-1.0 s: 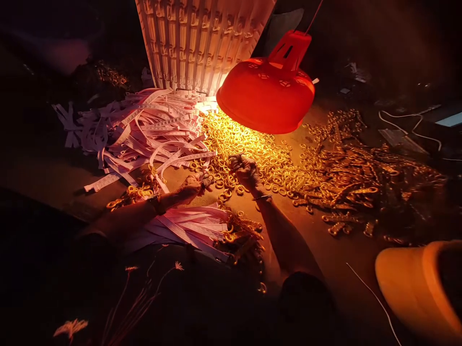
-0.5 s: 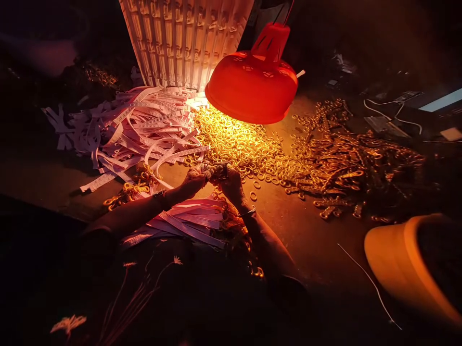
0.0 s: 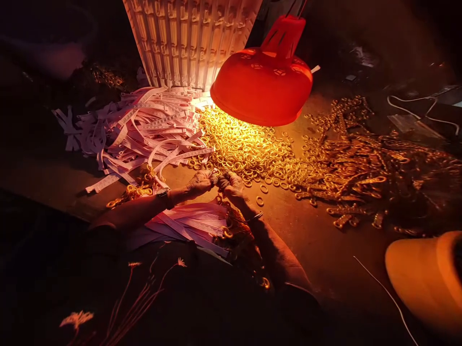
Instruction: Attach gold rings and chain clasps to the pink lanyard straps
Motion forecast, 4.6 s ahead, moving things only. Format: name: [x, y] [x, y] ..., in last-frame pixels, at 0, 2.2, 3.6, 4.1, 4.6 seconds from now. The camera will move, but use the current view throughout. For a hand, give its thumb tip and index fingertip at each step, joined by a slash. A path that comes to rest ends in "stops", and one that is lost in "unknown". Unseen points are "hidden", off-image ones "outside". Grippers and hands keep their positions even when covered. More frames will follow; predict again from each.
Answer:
pink lanyard strap: [212, 178] [214, 218] hidden hidden hidden
gold chain clasp: [222, 179] [226, 211] hidden hidden hidden
left hand: [217, 183]/[210, 184] [223, 216]/[215, 217] unknown
right hand: [217, 177]/[220, 183] [218, 219]/[223, 218] [251, 217]/[254, 220] unknown

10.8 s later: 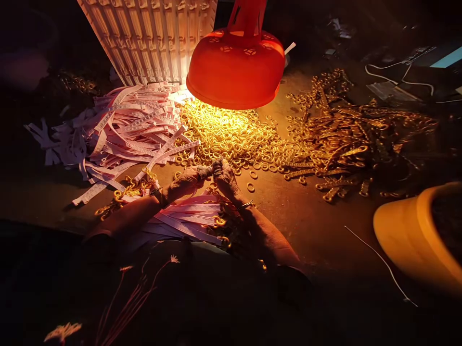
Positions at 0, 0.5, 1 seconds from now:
pink lanyard strap: [207, 173] [205, 168] [205, 209]
gold chain clasp: [218, 168] [216, 164] [217, 205]
left hand: [216, 171]/[208, 175] [214, 167]/[202, 175] [209, 214]/[203, 219]
right hand: [249, 209]/[227, 198] [204, 173]/[211, 171] [204, 218]/[211, 213]

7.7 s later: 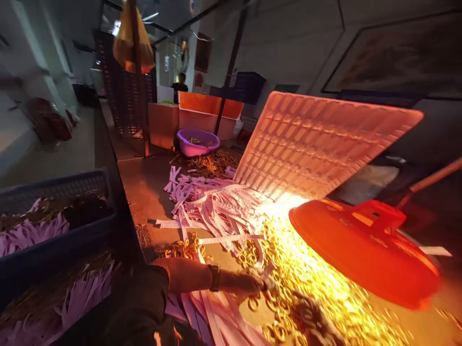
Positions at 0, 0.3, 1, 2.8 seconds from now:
pink lanyard strap: [266, 281] [268, 279] [270, 287] [289, 314]
left hand: [281, 290]/[260, 281] [271, 297]/[272, 303] [280, 304]/[278, 313] [299, 317]/[281, 310]

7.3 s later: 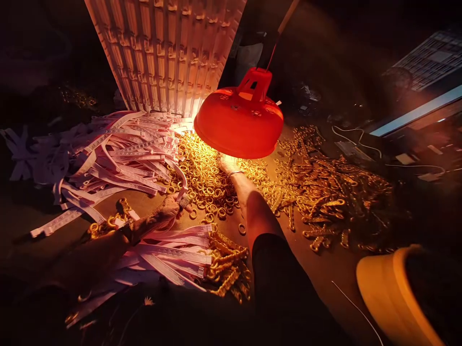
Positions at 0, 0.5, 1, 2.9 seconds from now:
gold ring: hidden hidden [204, 193] [199, 201]
right hand: [216, 153]/[216, 150] [221, 157]/[217, 157] [203, 191]/[203, 192] [198, 201]/[202, 203]

